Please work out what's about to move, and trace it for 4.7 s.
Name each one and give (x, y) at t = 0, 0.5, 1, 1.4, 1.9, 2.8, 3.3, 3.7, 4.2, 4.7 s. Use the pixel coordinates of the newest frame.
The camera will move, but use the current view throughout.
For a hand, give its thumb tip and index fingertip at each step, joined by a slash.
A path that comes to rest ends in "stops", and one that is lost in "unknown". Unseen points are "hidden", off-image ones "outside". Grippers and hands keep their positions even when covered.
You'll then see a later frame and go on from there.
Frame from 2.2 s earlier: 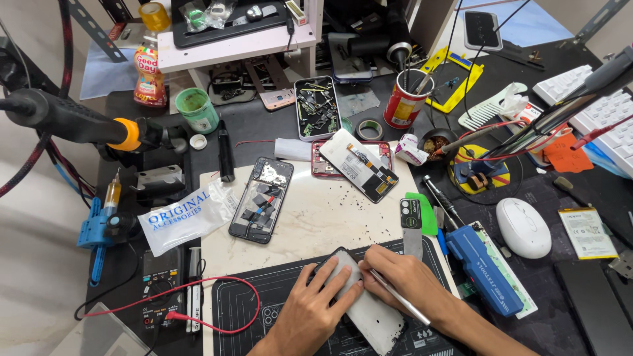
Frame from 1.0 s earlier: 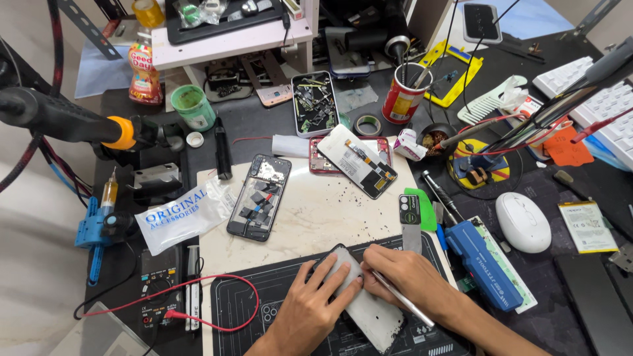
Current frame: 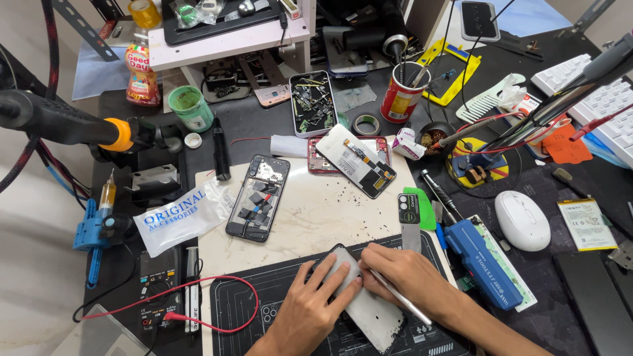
silver precision craft knife: (389, 286) (387, 285) (384, 284) (385, 284) (386, 285) (390, 267) (394, 255) (383, 269) (380, 273) (380, 274)
left hand: (343, 297)/(354, 280) (343, 297)/(354, 282) (342, 299)/(353, 283) (343, 300)/(353, 282) (343, 299)/(354, 280) (345, 306)/(360, 284) (348, 304)/(366, 290) (351, 311)/(365, 292) stops
right hand: (363, 278)/(373, 271) (361, 279)/(372, 272) (359, 279)/(365, 269) (361, 277)/(368, 268) (360, 279)/(369, 270) (360, 258)/(358, 244) (357, 252)/(361, 258) (362, 254)/(364, 249) (363, 271)/(367, 256) (363, 268)/(370, 258)

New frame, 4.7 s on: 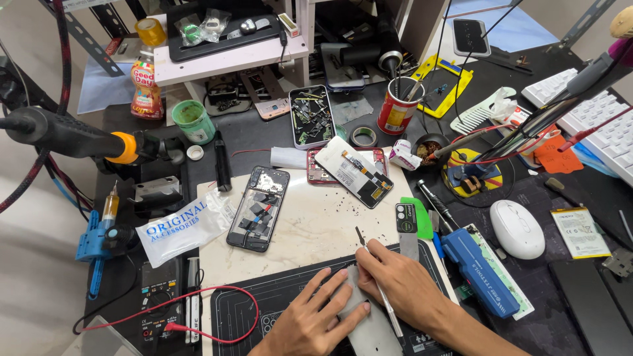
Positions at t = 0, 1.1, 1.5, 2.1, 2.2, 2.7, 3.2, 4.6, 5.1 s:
silver precision craft knife: (379, 284) (386, 276) (390, 275) (385, 283) (386, 278) (387, 292) (404, 300) (387, 309) (388, 311)
gray phone frame with black edges: (365, 319) (361, 311) (361, 309) (362, 310) (360, 309) stops
left hand: (351, 321)/(363, 306) (346, 319)/(359, 301) (344, 315)/(359, 297) (343, 315)/(361, 297) (341, 312)/(359, 294) (337, 307)/(352, 290) stops
right hand: (362, 279)/(368, 268) (360, 268)/(364, 264) (358, 270)/(363, 269) (360, 269)/(366, 265) (357, 273)/(365, 264) (367, 282)/(372, 268) (380, 292)/(386, 278) (361, 291)/(368, 283) (365, 296)/(372, 288)

